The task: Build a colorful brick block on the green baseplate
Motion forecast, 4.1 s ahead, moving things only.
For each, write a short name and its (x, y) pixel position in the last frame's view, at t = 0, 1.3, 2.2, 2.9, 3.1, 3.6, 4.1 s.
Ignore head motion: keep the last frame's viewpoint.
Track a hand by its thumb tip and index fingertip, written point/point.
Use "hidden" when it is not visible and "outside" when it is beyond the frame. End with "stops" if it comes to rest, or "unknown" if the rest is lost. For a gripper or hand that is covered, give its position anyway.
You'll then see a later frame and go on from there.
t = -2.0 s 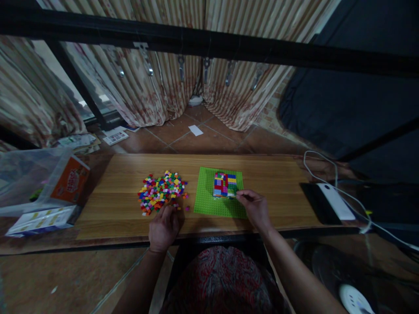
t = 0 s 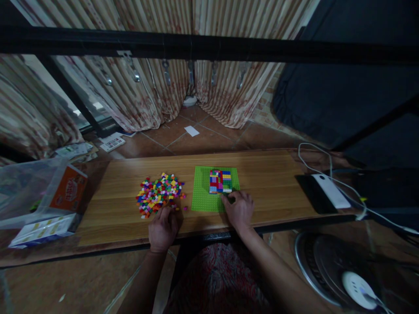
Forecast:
left hand: (170, 216)/(174, 213) (170, 215)/(174, 212) (170, 215)/(174, 213) (169, 214)/(173, 212) (168, 214)/(173, 213) (189, 215)/(193, 210) (164, 196)/(169, 192)
right hand: (224, 195)/(228, 198) (232, 191)/(231, 191) (228, 191)/(232, 187) (228, 189)/(231, 188) (231, 187)/(233, 188) (239, 185)/(235, 180) (233, 188)/(228, 179)

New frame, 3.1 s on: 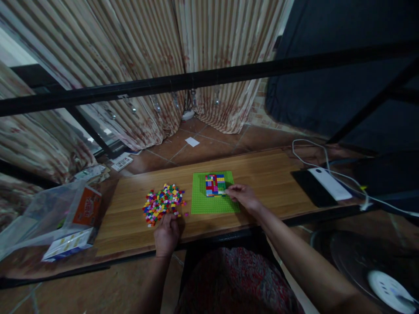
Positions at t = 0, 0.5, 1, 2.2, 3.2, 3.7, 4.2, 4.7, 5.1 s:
small white brick: hidden hidden hidden hidden (172, 206) (204, 195) (219, 189) hidden hidden
left hand: (172, 221)/(176, 219) (190, 220)/(194, 214) (167, 205)/(171, 200) (167, 200)/(170, 196) (172, 205)/(175, 205) (203, 196)/(206, 193) (219, 192)/(220, 189) (221, 189)/(223, 191) (222, 189)/(224, 192)
right hand: (225, 190)/(229, 191) (235, 187)/(231, 183) (230, 191)/(225, 183) stops

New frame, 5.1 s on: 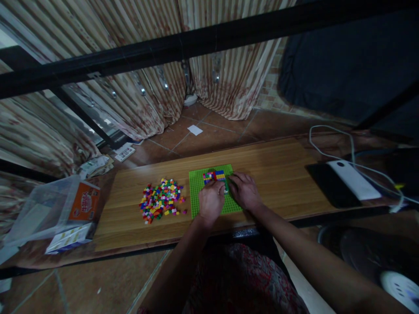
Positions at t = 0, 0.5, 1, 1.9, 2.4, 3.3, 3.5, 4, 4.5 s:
left hand: (223, 187)/(226, 189) (221, 189)/(224, 187) (222, 193)/(226, 188) (175, 186)/(178, 182) (173, 199)/(176, 198) (173, 191)/(172, 190) (173, 191)/(172, 191) (175, 195)/(174, 195) (185, 193)/(187, 193)

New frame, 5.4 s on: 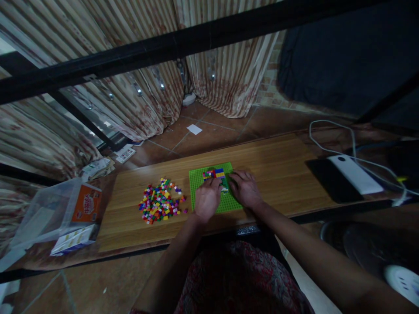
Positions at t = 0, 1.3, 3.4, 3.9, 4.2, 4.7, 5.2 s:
left hand: (220, 187)/(221, 185) (221, 189)/(223, 190) (160, 192)/(168, 190) unknown

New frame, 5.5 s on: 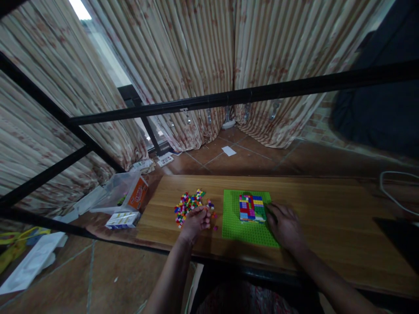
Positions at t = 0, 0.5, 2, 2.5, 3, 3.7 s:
small toy brick: (207, 208) (211, 211) (258, 215) hidden hidden hidden
left hand: (209, 209)/(207, 210) (207, 212)/(211, 215) (259, 218)/(260, 216) (259, 215)/(262, 217) (260, 215)/(262, 214) (259, 216)/(262, 219)

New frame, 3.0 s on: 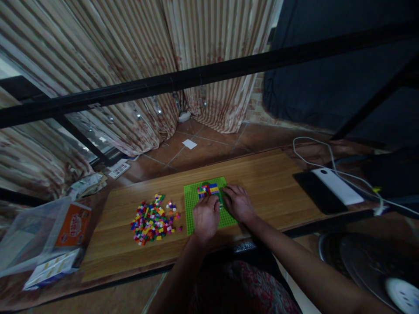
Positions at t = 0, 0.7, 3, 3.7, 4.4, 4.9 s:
left hand: (217, 203)/(219, 201) (216, 204)/(219, 206) (160, 206)/(165, 204) (214, 209)/(217, 208) stops

